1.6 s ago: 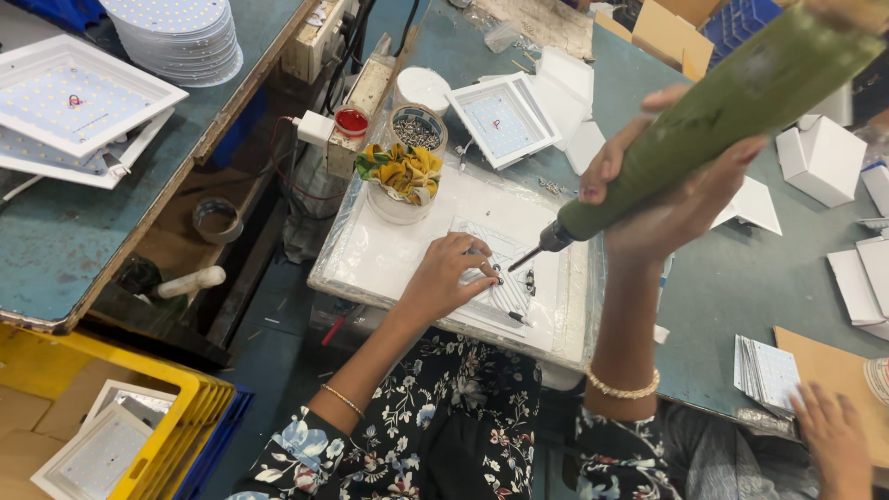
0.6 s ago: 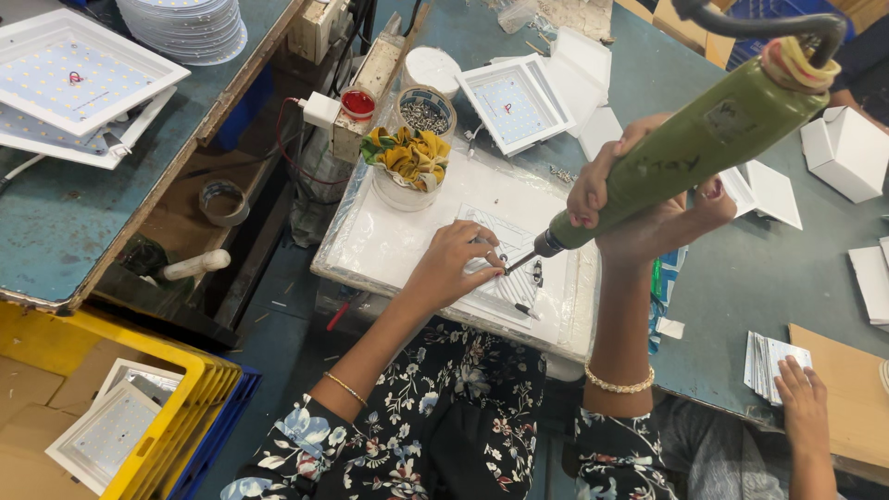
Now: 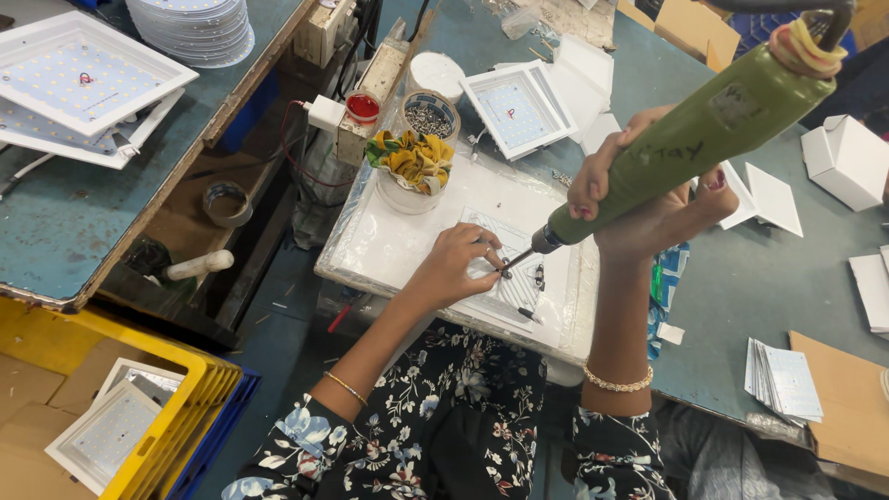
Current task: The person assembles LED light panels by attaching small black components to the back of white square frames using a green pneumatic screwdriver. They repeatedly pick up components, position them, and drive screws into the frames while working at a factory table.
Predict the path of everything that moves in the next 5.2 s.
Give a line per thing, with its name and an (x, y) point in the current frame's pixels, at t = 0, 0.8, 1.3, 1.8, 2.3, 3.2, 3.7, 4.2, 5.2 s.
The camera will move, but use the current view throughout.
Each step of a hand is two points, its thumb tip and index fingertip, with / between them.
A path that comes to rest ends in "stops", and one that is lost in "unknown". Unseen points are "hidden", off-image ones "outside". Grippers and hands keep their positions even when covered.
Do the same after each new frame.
green powered screwdriver: (681, 146) (670, 150) (693, 153) (686, 157) (687, 159) (676, 163) (720, 96) outside outside
white square LED panel: (503, 267) (501, 270) (503, 270) (505, 269) (504, 267) (508, 268) (518, 275) (546, 309) (546, 119)
left hand: (495, 279)/(492, 270) (483, 247)/(493, 224) (482, 251)/(494, 226) (482, 248)/(495, 226) (482, 246)/(494, 226) (482, 250)/(496, 228) (493, 308)/(515, 296) (512, 274)/(529, 266) (522, 145)/(516, 132)
right hand: (742, 177)/(629, 151) (596, 154)/(636, 140) (625, 154)/(662, 146) (620, 161)/(644, 151) (618, 163)/(646, 150) (606, 169)/(624, 157) (674, 99)/(689, 80) (604, 266)/(587, 265) (602, 262)/(583, 264)

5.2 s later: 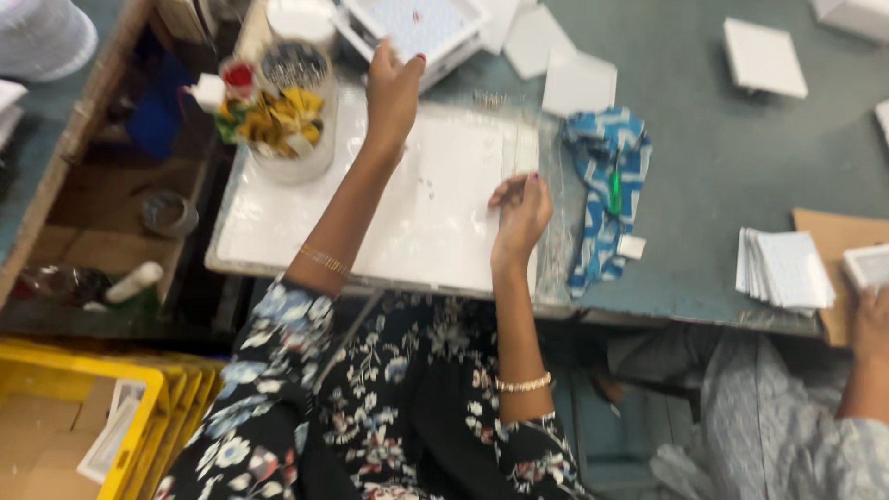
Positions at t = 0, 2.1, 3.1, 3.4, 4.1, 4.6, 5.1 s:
white square LED panel: (414, 21) hidden (434, 27) stops
left hand: (418, 63)/(412, 50) (397, 225)/(402, 236) (410, 217)/(423, 214) (413, 221)/(427, 217) (408, 224)/(423, 222) (413, 230)/(427, 230) (418, 230)/(428, 230)
right hand: (534, 177)/(515, 184) (436, 269)/(445, 257) (446, 197)/(447, 174) (409, 201)/(413, 152) (470, 204)/(465, 192) (491, 182)/(490, 176) (536, 126)/(530, 121)

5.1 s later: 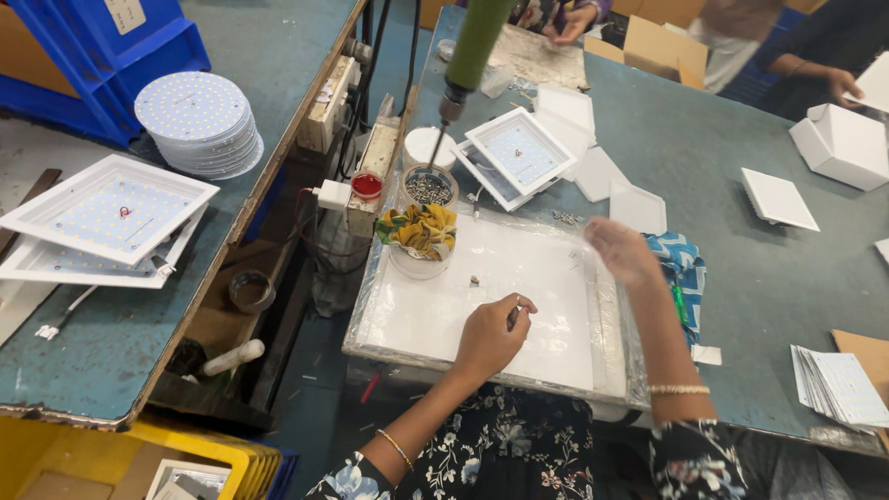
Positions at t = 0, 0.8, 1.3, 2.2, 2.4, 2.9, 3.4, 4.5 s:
white square LED panel: (119, 208) (119, 208) (119, 208) (119, 208) (95, 200) (84, 172) (488, 316) (505, 299)
left hand: (526, 312)/(532, 312) (510, 298)/(516, 300) (512, 288)/(516, 289) (227, 252)/(131, 264) (148, 251)/(74, 233) (98, 212)/(50, 227) (428, 338)/(435, 338) (507, 328)/(476, 286)
right hand: (599, 227)/(593, 223) (551, 49)/(534, 62) (578, 11)/(566, 12) (512, 284)/(506, 278) (513, 282)/(506, 277) (518, 284)/(511, 279) (550, 331)/(536, 295) (504, 357)/(492, 357)

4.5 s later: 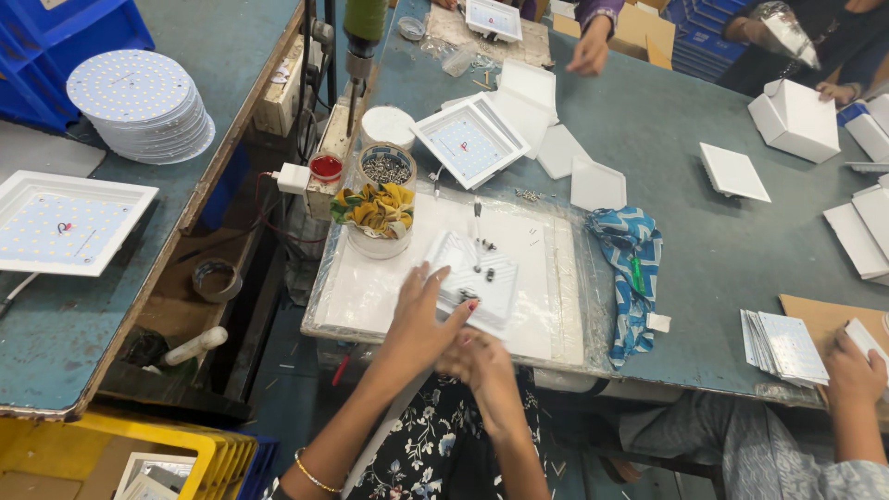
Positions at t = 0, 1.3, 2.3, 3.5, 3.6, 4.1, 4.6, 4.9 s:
green powered screwdriver: (365, 17) (502, 59) (591, 171) (600, 173) (602, 170) (583, 173) (572, 166) (575, 143)
white square LED panel: (472, 278) (473, 301) (473, 297) (470, 294) stops
small black cable clip: (489, 274) (489, 274) (472, 293) (455, 292) (452, 293) (442, 297) (438, 295) (433, 288)
left hand: (471, 305)/(441, 266) (462, 337)/(465, 262) (471, 308)/(465, 300) (468, 308)/(466, 298) (467, 309)/(466, 299) (467, 309)/(465, 296) (468, 308)/(464, 296) (465, 297)/(464, 287)
right hand: (469, 334)/(457, 334) outside (628, 196)/(544, 187) (538, 202)/(544, 187) (537, 199)/(545, 186) (523, 202)/(533, 193) (515, 198)/(527, 182) (540, 159)/(544, 150)

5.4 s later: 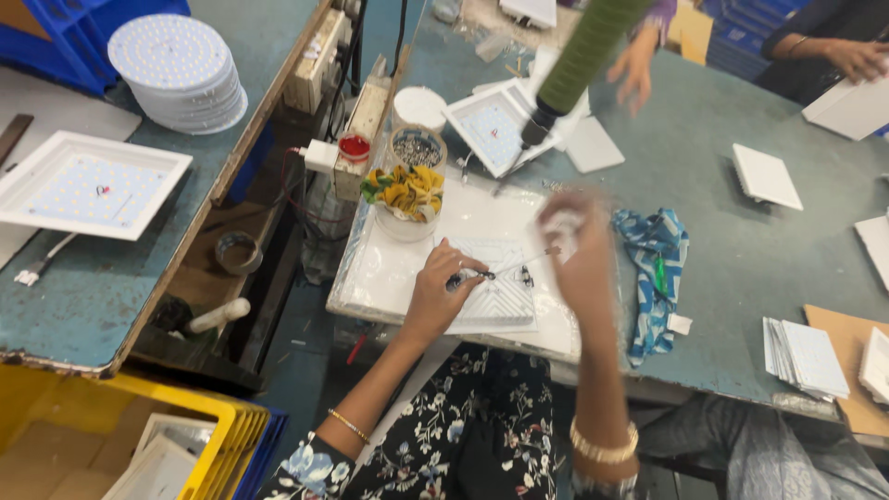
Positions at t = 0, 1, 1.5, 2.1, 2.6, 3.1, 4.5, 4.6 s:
green powered screwdriver: (594, 39) (594, 39) (594, 39) outside (647, 82) (674, 188) (656, 181) (661, 177)
small black cable clip: (488, 275) (488, 278) (489, 280) (493, 279) (495, 289) stops
left hand: (483, 279)/(481, 270) (482, 281)/(479, 276) (486, 283)/(481, 277) (489, 288)/(488, 276) (494, 298)/(492, 287) stops
right hand: (544, 225)/(555, 196) (496, 286)/(496, 282) (495, 287)/(496, 281) outside (749, 84)/(600, 108) (730, 220)/(624, 199) (722, 214)/(612, 197) (719, 214)/(613, 194)

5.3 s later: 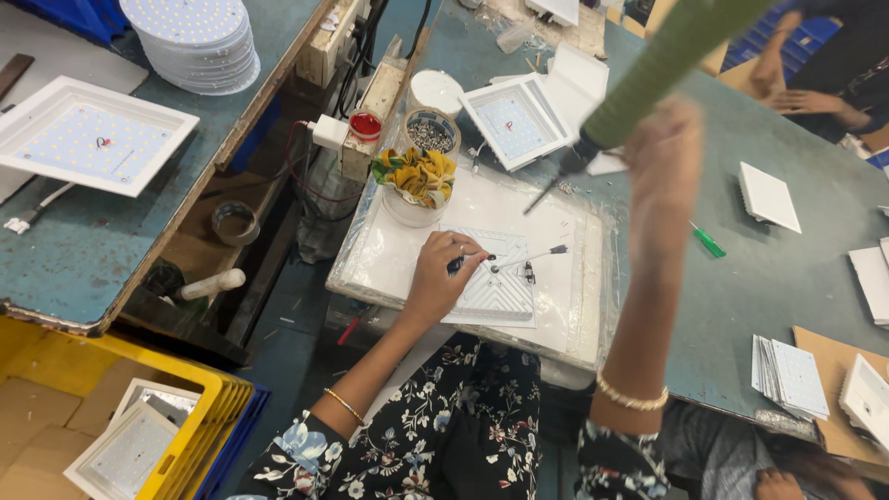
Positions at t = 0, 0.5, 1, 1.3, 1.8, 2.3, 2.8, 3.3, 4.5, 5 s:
green powered screwdriver: (674, 53) (440, 1) (440, 1) (440, 1) (440, 1) (440, 1) (440, 1) (440, 1) (709, 149) (668, 184)
small black cable clip: (490, 257) (491, 257) (499, 287) (504, 283) (491, 297) (488, 293) (488, 295) (493, 296) (495, 290) (496, 290)
left hand: (482, 259)/(482, 255) (481, 262)/(483, 259) (494, 287)/(495, 284) (495, 294)/(498, 285) (479, 331)/(488, 322) (481, 303)/(485, 295) (483, 301)/(482, 294) (491, 306)/(484, 299) (490, 297)/(488, 296) (490, 296)/(487, 297)
right hand: (667, 142)/(645, 120) (521, 315)/(521, 307) (504, 299)/(510, 279) (513, 290)/(514, 278) (499, 303)/(497, 294) (498, 302)/(494, 297) (505, 301)/(494, 293) (505, 303)/(501, 297) (815, 140)/(685, 154) (742, 222)/(619, 202)

